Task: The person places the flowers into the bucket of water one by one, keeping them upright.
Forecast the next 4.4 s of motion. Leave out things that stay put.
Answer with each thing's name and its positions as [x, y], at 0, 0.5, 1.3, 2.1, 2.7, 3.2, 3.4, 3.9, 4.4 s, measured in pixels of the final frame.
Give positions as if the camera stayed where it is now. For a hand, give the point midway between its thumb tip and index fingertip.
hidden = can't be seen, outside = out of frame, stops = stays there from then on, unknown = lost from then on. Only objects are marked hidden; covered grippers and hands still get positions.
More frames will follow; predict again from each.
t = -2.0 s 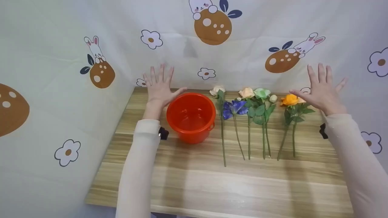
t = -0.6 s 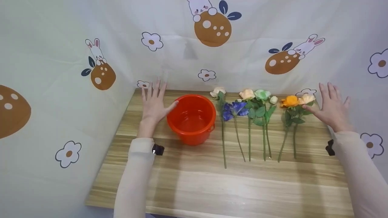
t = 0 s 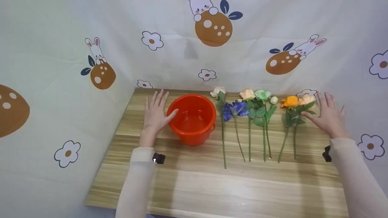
left hand: [171, 102] [170, 108] [169, 115] stops
right hand: [307, 103] [306, 108] [303, 116] [299, 124] [295, 127] [296, 127] [295, 127] [294, 127] [292, 129]

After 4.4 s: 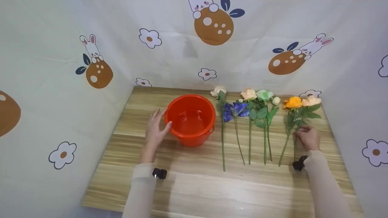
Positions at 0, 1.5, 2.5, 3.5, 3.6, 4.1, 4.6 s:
peach rose with leafy stem: [302, 119] [312, 111] [311, 106] [304, 100] [303, 99] [296, 98] [287, 97]
right hand: [295, 131] [303, 124] [302, 120] [293, 116] [292, 116] [286, 116] [278, 115]

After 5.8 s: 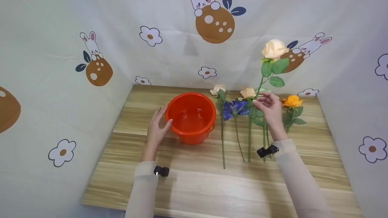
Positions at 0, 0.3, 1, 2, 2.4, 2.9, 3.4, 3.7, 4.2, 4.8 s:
peach rose with leafy stem: [263, 79] [253, 72] [224, 64] [190, 77] [184, 87] [183, 94] [179, 99] stops
right hand: [253, 99] [245, 94] [218, 87] [186, 96] [181, 105] [180, 112] [180, 115] [179, 115] [181, 109] [192, 100]

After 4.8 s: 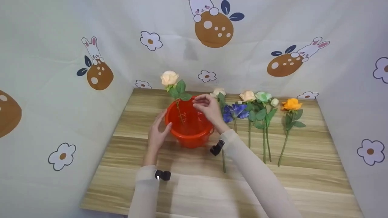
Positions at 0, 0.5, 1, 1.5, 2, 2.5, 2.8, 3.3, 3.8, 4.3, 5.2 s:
orange rose with leafy stem: [288, 128] [288, 128] [288, 128] [288, 128] [288, 128] [288, 128] [288, 128] [288, 128] [288, 127] [286, 126] [291, 119]
right hand: [192, 103] [217, 99] [255, 100] [284, 111] [295, 124] [293, 131] [291, 133] [287, 136] [285, 136] [285, 135] [288, 129]

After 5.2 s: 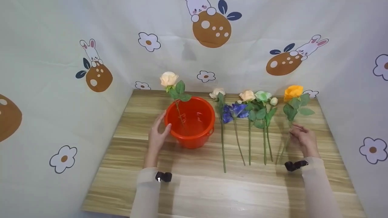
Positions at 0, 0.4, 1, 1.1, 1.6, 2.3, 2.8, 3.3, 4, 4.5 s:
orange rose with leafy stem: [291, 118] [293, 111] [285, 96] [283, 93] [270, 80] [242, 74] [227, 75] [212, 78] [200, 87] [192, 95]
right hand: [288, 128] [288, 121] [281, 108] [277, 105] [264, 95] [239, 88] [223, 89] [209, 93] [198, 101] [192, 106]

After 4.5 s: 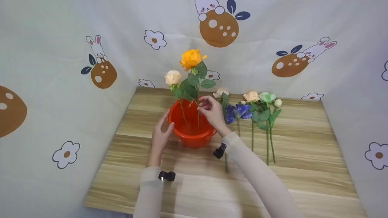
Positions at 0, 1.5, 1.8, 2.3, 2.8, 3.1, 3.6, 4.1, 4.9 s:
orange rose with leafy stem: [196, 94] [192, 101] stops
right hand: [196, 106] [196, 112] [193, 112] [190, 109] [193, 104] [207, 99] [236, 99] [260, 107] [276, 122]

